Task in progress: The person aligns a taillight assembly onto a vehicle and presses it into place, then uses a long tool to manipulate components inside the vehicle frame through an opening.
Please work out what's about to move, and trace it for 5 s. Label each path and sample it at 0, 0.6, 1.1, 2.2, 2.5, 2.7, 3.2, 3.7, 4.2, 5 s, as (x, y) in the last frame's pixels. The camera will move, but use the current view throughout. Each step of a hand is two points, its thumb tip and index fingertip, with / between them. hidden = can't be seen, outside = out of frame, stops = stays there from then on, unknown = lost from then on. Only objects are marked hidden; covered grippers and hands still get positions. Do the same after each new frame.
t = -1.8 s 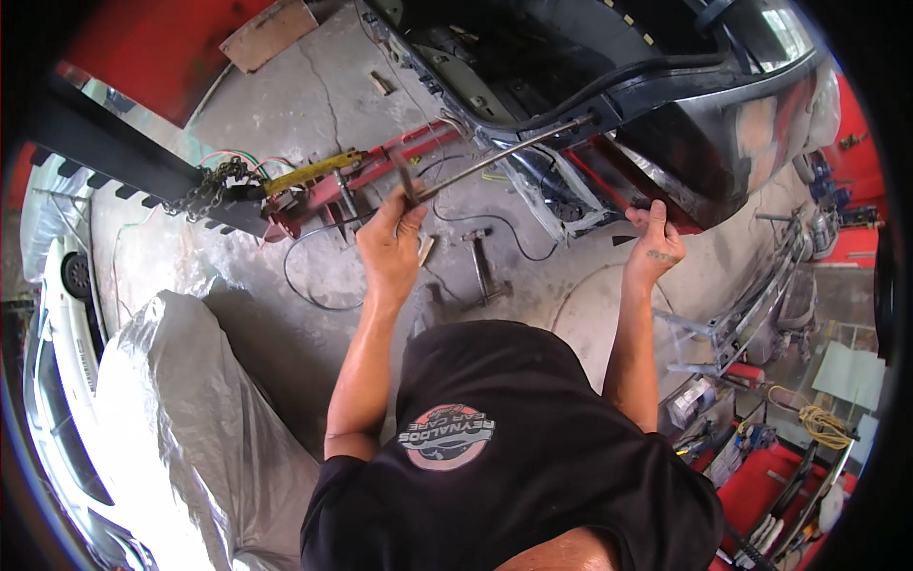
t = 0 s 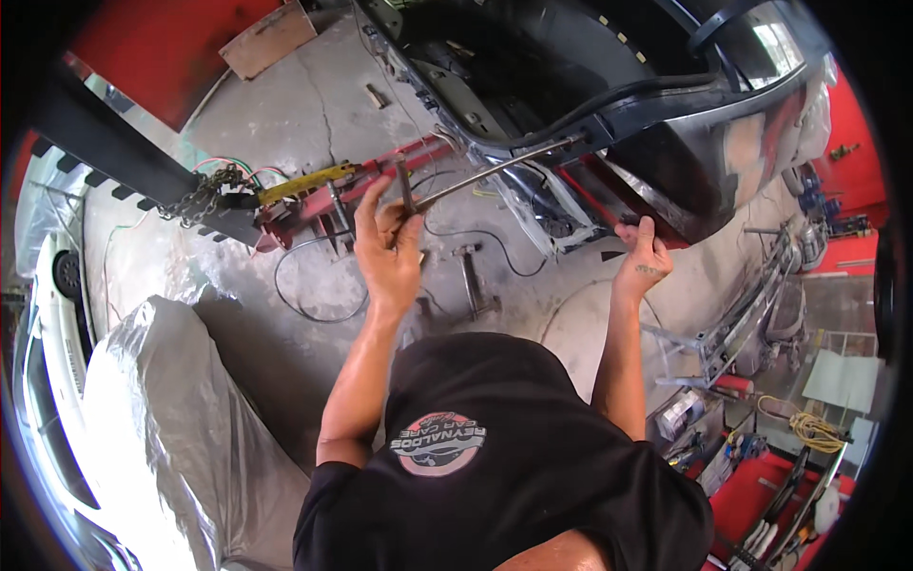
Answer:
metal T-handle socket wrench: (478, 176) (479, 178) (479, 180) (482, 181) (480, 181) (480, 176) (491, 180) (494, 183) (465, 188) (483, 195)
left hand: (418, 210)/(408, 188) (412, 211)/(417, 194) (419, 211)/(418, 195) (416, 213)/(396, 193) (421, 215)/(393, 191) (417, 203)/(414, 186) (442, 186)/(465, 212) (452, 195)/(459, 220) (410, 210)/(429, 231) (436, 212)/(456, 226)

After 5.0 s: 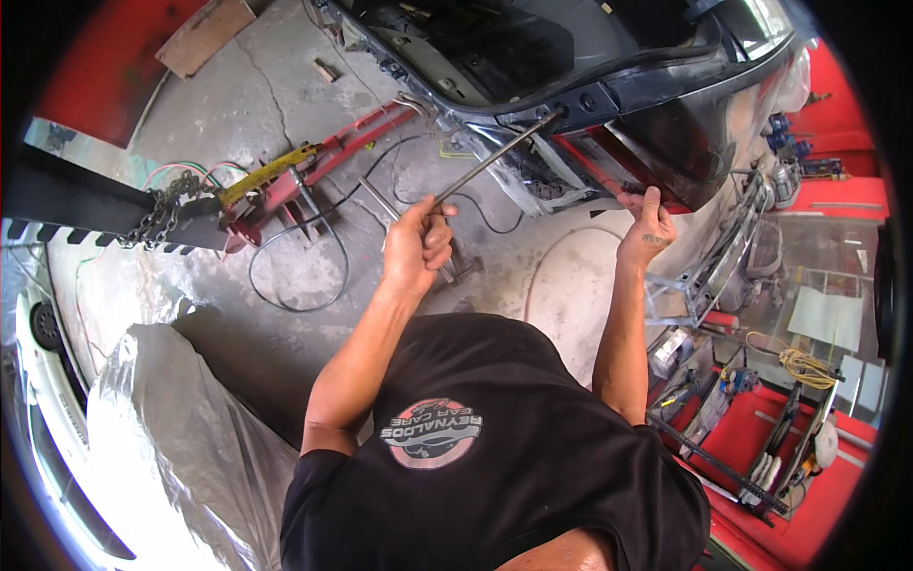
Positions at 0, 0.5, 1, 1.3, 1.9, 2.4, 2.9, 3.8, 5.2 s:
metal T-handle socket wrench: (476, 170) (464, 167) (459, 173) stops
left hand: (428, 193)/(450, 207) (420, 204)/(399, 203) (406, 201)/(385, 173) (395, 199)/(392, 184) (394, 212)/(390, 197) (392, 218)/(401, 188) (393, 208)/(387, 185) (388, 200)/(385, 192) (401, 201)/(391, 182)

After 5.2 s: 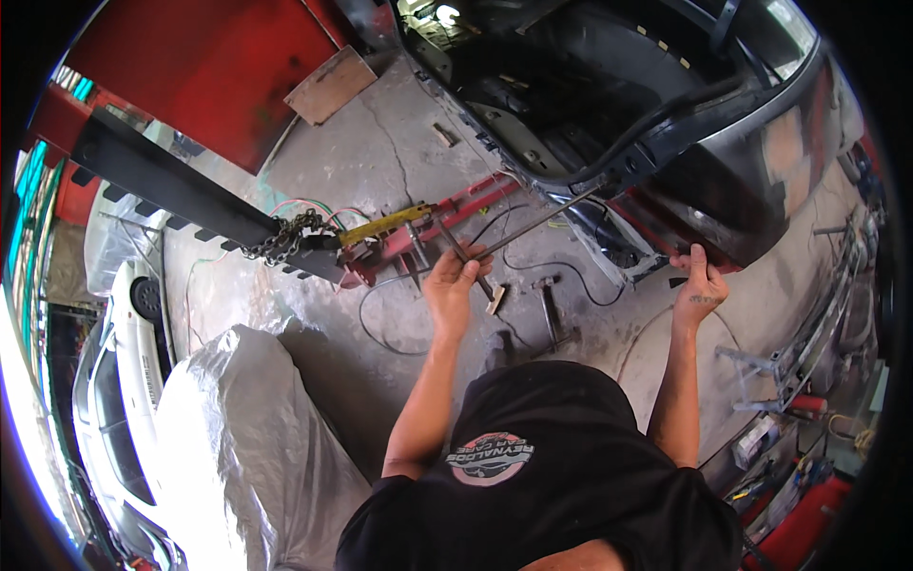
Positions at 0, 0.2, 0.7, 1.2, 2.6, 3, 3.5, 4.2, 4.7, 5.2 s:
metal T-handle socket wrench: (522, 231) (520, 230) (520, 224) (514, 231) (530, 231) (537, 231) (533, 231) (460, 228) (653, 273) (735, 326)
left hand: (474, 257)/(467, 241) (467, 262)/(466, 244) (464, 258)/(465, 244) (465, 267)/(464, 253) (497, 237)/(511, 238) (504, 246)/(510, 241) (498, 252)/(505, 244) (415, 261)/(436, 250) (561, 307)/(578, 283) unknown
right hand: (698, 241)/(685, 252) (698, 241)/(685, 254) (697, 239)/(685, 253) (693, 242)/(681, 254) (701, 244)/(687, 256) (704, 245)/(687, 255) (711, 247)/(696, 257) (701, 245)/(689, 261) (630, 288)/(629, 256) (714, 326)/(712, 308)

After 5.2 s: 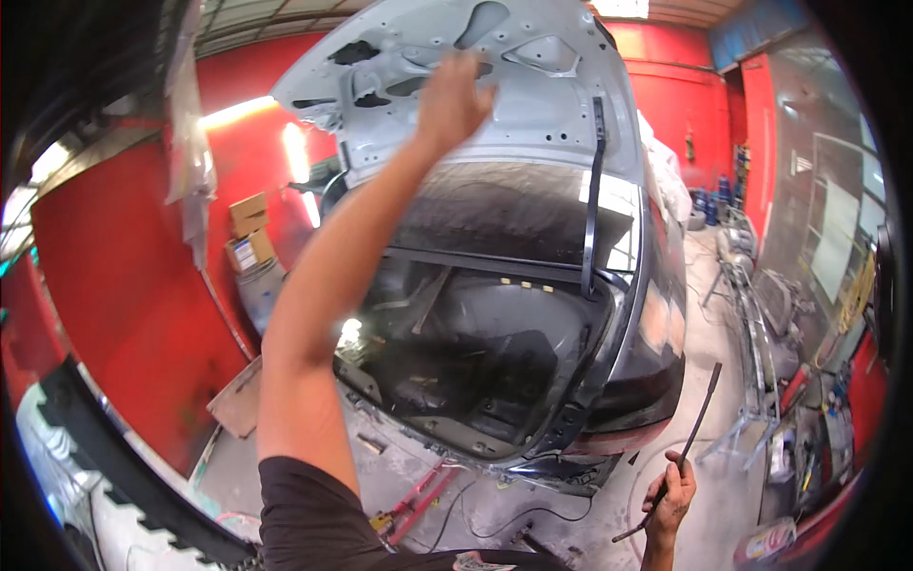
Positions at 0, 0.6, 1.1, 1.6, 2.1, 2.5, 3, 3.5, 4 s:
metal T-handle socket wrench: (688, 445) outside (674, 545) outside outside outside outside outside outside
white car trunk lid: (464, 93) (482, 95) (448, 169) (430, 362) (449, 360) (455, 375) (461, 365) (442, 353) (433, 355)
left hand: (492, 83)/(479, 56) outside (311, 167)/(319, 151) (393, 264)/(387, 233) (433, 319)/(423, 292) (446, 369)/(433, 339) (441, 367)/(431, 340) (370, 315)/(367, 300) (337, 284)/(340, 275)
right hand: (675, 459)/(666, 452) outside (662, 543)/(660, 538) (657, 570)/(654, 565) outside outside outside outside outside

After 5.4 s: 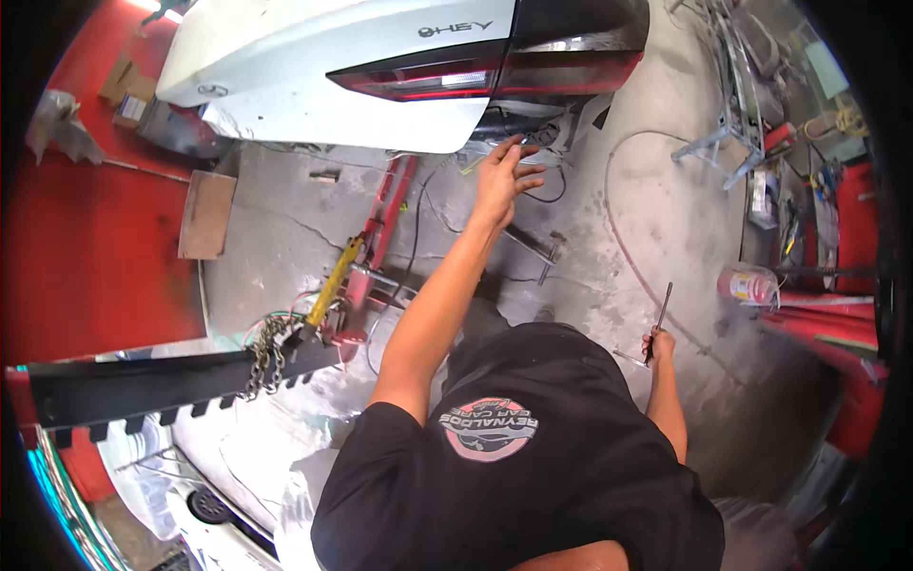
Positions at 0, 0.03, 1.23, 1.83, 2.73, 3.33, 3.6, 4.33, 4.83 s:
metal T-handle socket wrench: (659, 323) (662, 322) (624, 326) (634, 315) (650, 307) (688, 257) (710, 233) (702, 206) (677, 180)
left hand: (510, 145)/(521, 140) (515, 145)/(527, 142) outside outside (510, 174)/(507, 150) (522, 128)/(471, 110) (524, 110)/(472, 94) (472, 84)/(461, 82) (447, 100)/(416, 113)
right hand: (653, 323)/(650, 322) (655, 324)/(651, 322) (622, 329)/(620, 330) (632, 319)/(631, 318) (644, 311)/(646, 309) (687, 261)/(686, 262) (709, 238)/(706, 240) (703, 211)/(700, 213) (680, 182)/(676, 184)

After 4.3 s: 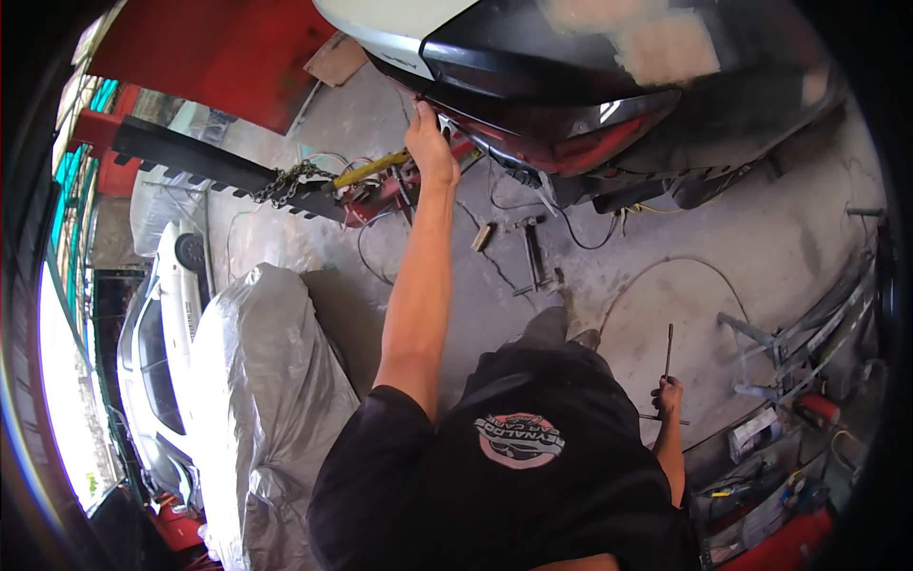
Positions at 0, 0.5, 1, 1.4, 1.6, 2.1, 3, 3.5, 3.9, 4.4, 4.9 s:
metal T-handle socket wrench: (668, 373) (663, 327) (645, 351) (649, 345) (656, 332) (660, 342) (653, 336) (628, 347) (630, 359) (632, 352) (579, 339)
left hand: (421, 100)/(436, 92) (408, 102)/(407, 97) (448, 106)/(438, 96) (433, 107)/(420, 87) (436, 110)/(415, 73) (509, 133)/(460, 112) (458, 122)/(434, 89) (427, 114)/(435, 75) (432, 122)/(417, 73) (462, 160)/(454, 130) (435, 347)/(439, 346)
right hand: (662, 376)/(660, 376) (662, 331)/(660, 330) (641, 349)/(640, 350) (647, 345)/(645, 346) (654, 336)/(653, 335) (659, 346)/(657, 345) (651, 340)/(652, 337) (628, 350)/(627, 348) (631, 364)/(628, 360) (631, 356)/(632, 354) (580, 344)/(583, 338)

